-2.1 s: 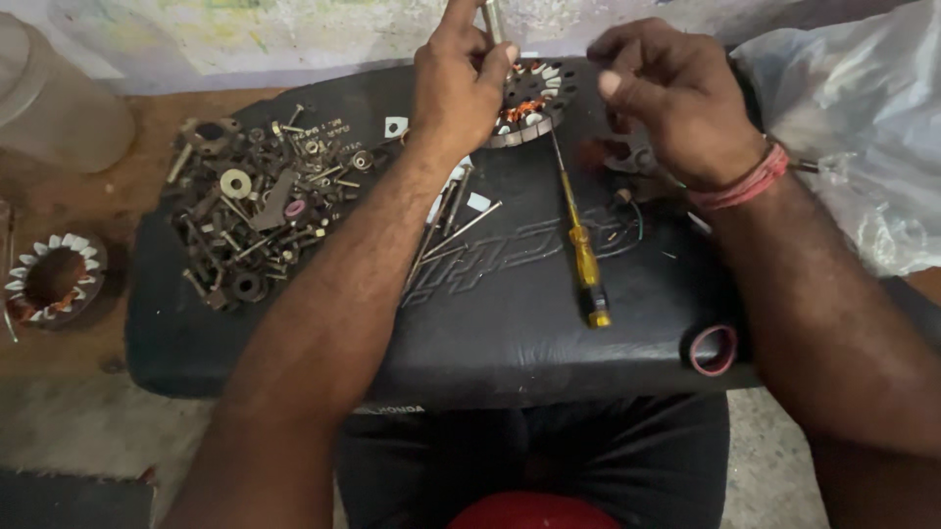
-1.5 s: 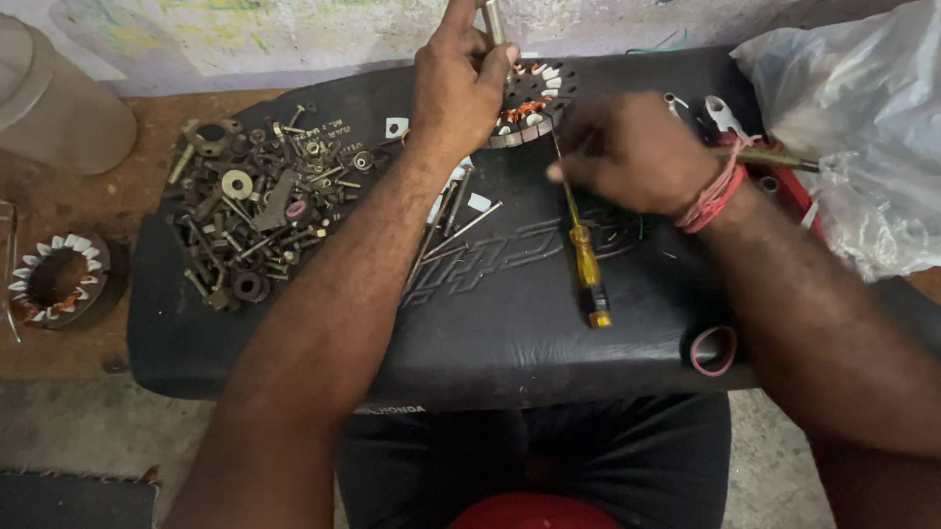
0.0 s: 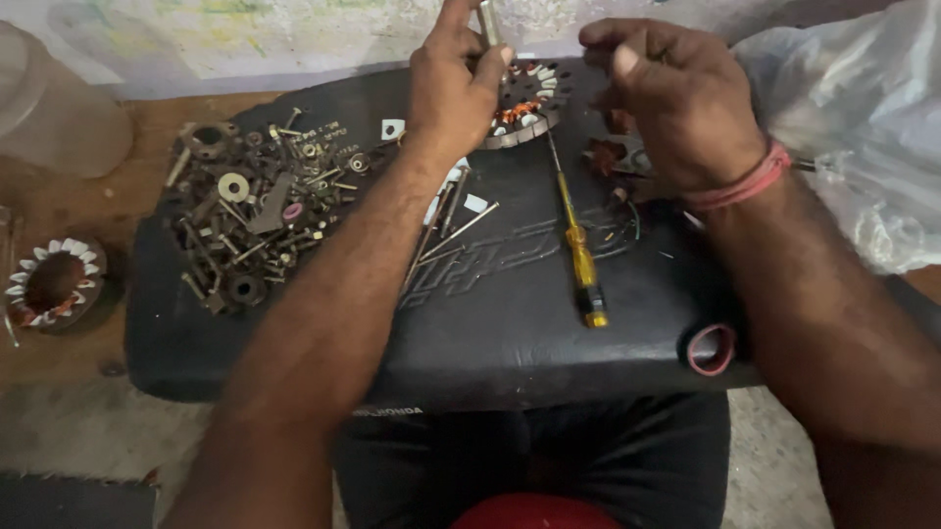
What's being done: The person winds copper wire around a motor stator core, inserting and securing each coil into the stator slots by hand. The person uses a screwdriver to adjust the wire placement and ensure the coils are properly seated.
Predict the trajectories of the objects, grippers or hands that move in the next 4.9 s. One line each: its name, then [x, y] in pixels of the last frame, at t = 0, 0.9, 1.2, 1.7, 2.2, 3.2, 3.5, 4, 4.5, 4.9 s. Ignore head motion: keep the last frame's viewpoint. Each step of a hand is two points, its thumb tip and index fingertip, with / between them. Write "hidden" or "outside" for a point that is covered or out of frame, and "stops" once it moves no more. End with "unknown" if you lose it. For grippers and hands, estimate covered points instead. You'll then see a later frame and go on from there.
copper wire bundle: [606, 150] [600, 152] [603, 149] [587, 204] [616, 125] hidden hidden [614, 126] stops
right hand: [625, 61]/[600, 54] [603, 81]/[595, 85] [584, 79]/[596, 88] [563, 130]/[573, 141] [608, 55]/[613, 72] [587, 101]/[606, 101] [559, 173]/[568, 158] [612, 58]/[605, 75] [561, 166]/[568, 155] [615, 61]/[601, 69]

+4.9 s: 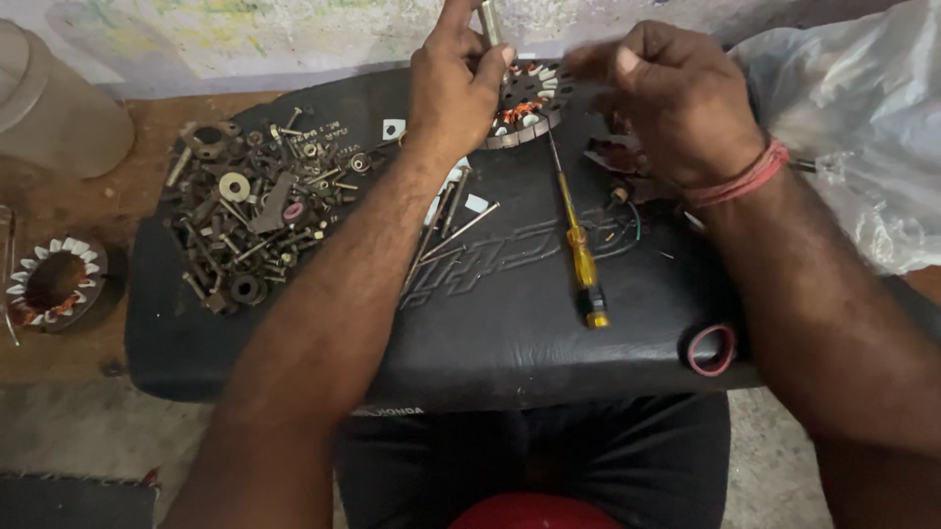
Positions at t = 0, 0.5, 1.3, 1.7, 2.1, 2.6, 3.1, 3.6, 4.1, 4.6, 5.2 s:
copper wire bundle: [617, 123] [613, 112] [606, 96] [606, 113] [606, 129] [605, 151] [586, 191] [593, 148] [602, 96] [579, 101] [593, 104]
left hand: [505, 48]/outside [507, 51]/outside [507, 51]/outside [507, 49]/outside [506, 50]/outside [508, 53]/outside [507, 53]/outside [507, 54]/outside [586, 102]/[570, 9] [608, 155]/[599, 52] [569, 86]/[570, 67]
right hand: [616, 60]/[602, 68] [561, 171]/[569, 147] [577, 113]/[584, 99] [563, 174]/[579, 162] [561, 172]/[568, 161] [623, 61]/[613, 84] [571, 167]/[579, 168] [621, 108]/[627, 98] [638, 76]/[598, 78] [623, 105]/[573, 96] [623, 74]/[602, 68]

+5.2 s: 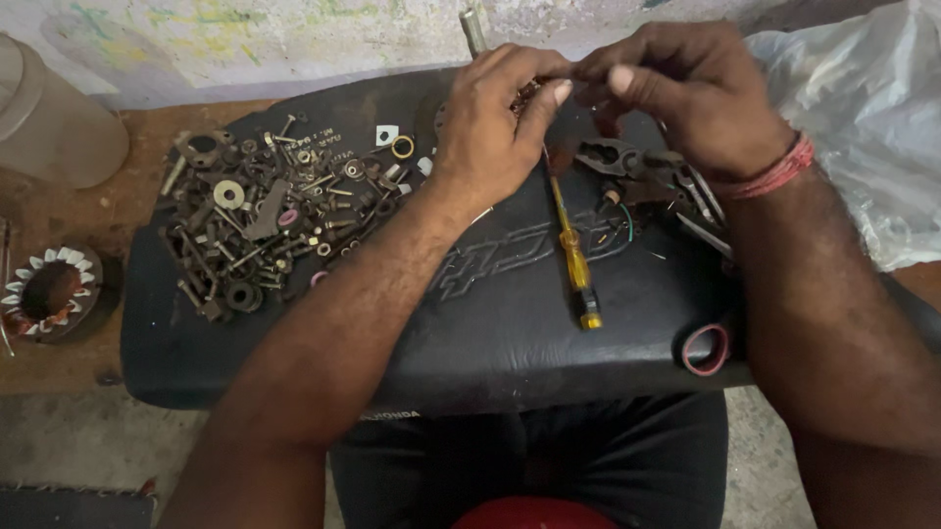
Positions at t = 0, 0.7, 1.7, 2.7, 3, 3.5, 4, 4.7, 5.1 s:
copper wire bundle: [585, 106] [572, 126] [502, 94] [578, 111] [596, 97] [593, 108] [578, 102] [565, 108] [570, 112]
left hand: [561, 88]/[561, 69] [613, 175]/[624, 48] [539, 61]/[531, 80] [547, 125]/[564, 13] [567, 127]/[563, 37] [584, 125]/[574, 93] [561, 96]/[541, 106] [551, 109]/[560, 107] [556, 89]/[549, 84]
right hand: [614, 75]/[593, 69] [599, 126]/[570, 115] [596, 142]/[589, 98] [567, 124]/[566, 81] [588, 93]/[591, 83] [595, 99]/[602, 101] [605, 122]/[588, 82] [583, 121]/[590, 110] [569, 124]/[560, 109]

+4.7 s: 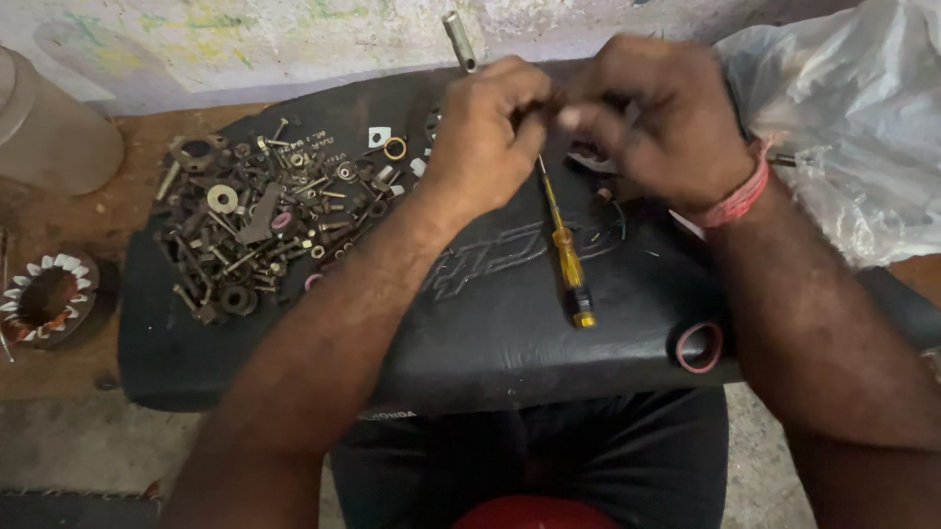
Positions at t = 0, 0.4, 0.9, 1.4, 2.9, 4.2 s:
copper wire bundle: [556, 106] [560, 110] [557, 107] [590, 72] [545, 81] [562, 82]
left hand: [542, 108]/[551, 105] [546, 87]/[539, 82] [547, 96]/[543, 93] [560, 140]/[578, 49] [543, 94]/[548, 64] [546, 92]/[545, 73]
right hand: [573, 119]/[580, 107] [560, 122]/[551, 107] [544, 128]/[544, 78] [579, 86]/[569, 93] [573, 116]/[581, 99] [549, 117]/[551, 50]

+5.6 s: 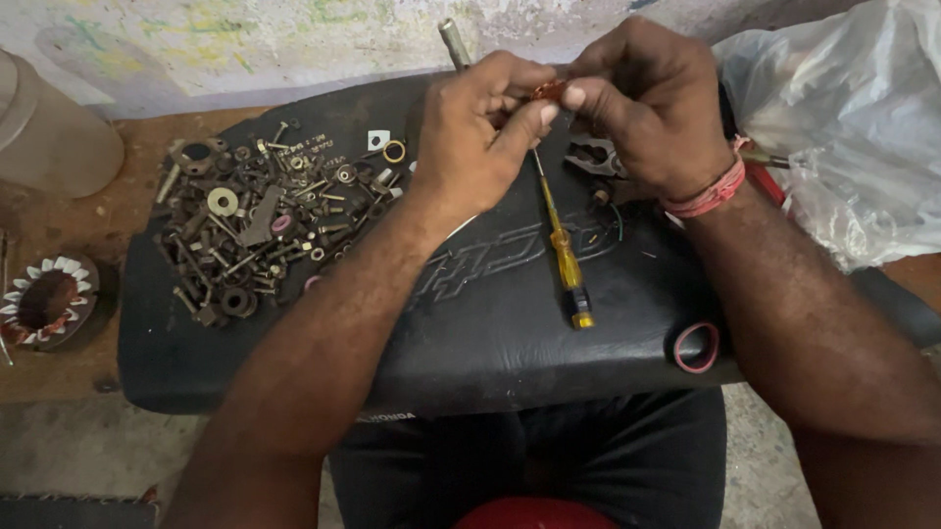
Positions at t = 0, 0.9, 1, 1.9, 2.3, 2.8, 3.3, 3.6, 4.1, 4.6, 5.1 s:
copper wire bundle: [550, 91] [577, 104] [578, 106] [592, 119] [579, 127] [562, 137] [543, 149] [588, 168] [576, 167] [562, 166] [544, 170]
left hand: [547, 107]/[548, 79] [566, 125]/[566, 111] [554, 135]/[563, 117] [474, 69]/outside [477, 68]/outside [479, 72]/outside [481, 70]/outside [481, 72]/outside [481, 72]/outside [485, 74]/outside [488, 72]/outside
right hand: [576, 87]/[581, 82] [565, 124]/[573, 97] [565, 121]/[579, 98] [601, 51]/[610, 96] [579, 135]/[588, 109] [556, 145]/[553, 109] [576, 118]/[552, 124] [572, 73]/[575, 103] [532, 174]/[538, 159] [604, 65]/[593, 100] [548, 180]/[545, 157]

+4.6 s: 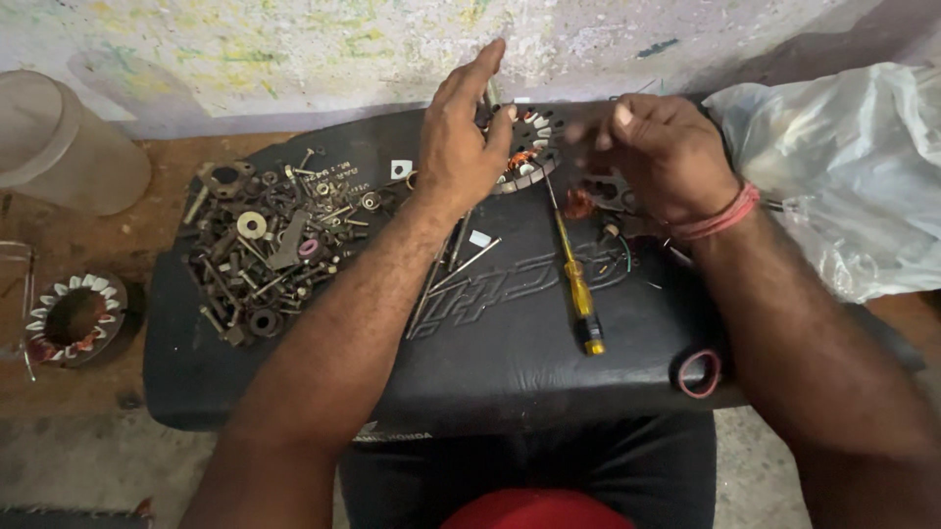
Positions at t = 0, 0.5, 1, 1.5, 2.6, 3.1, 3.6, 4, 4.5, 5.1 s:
copper wire bundle: [579, 201] [563, 205] [546, 209] hidden hidden [556, 191] [576, 212] [594, 230] [600, 215] [607, 197]
right hand: [620, 113]/[609, 143] [564, 213]/[561, 191] [610, 139]/[594, 164] [566, 197]/[586, 161] [556, 206]/[562, 181] [608, 115]/[597, 143] [559, 201]/[564, 177] [581, 167]/[581, 175] [557, 207]/[564, 176] [612, 106]/[607, 120]

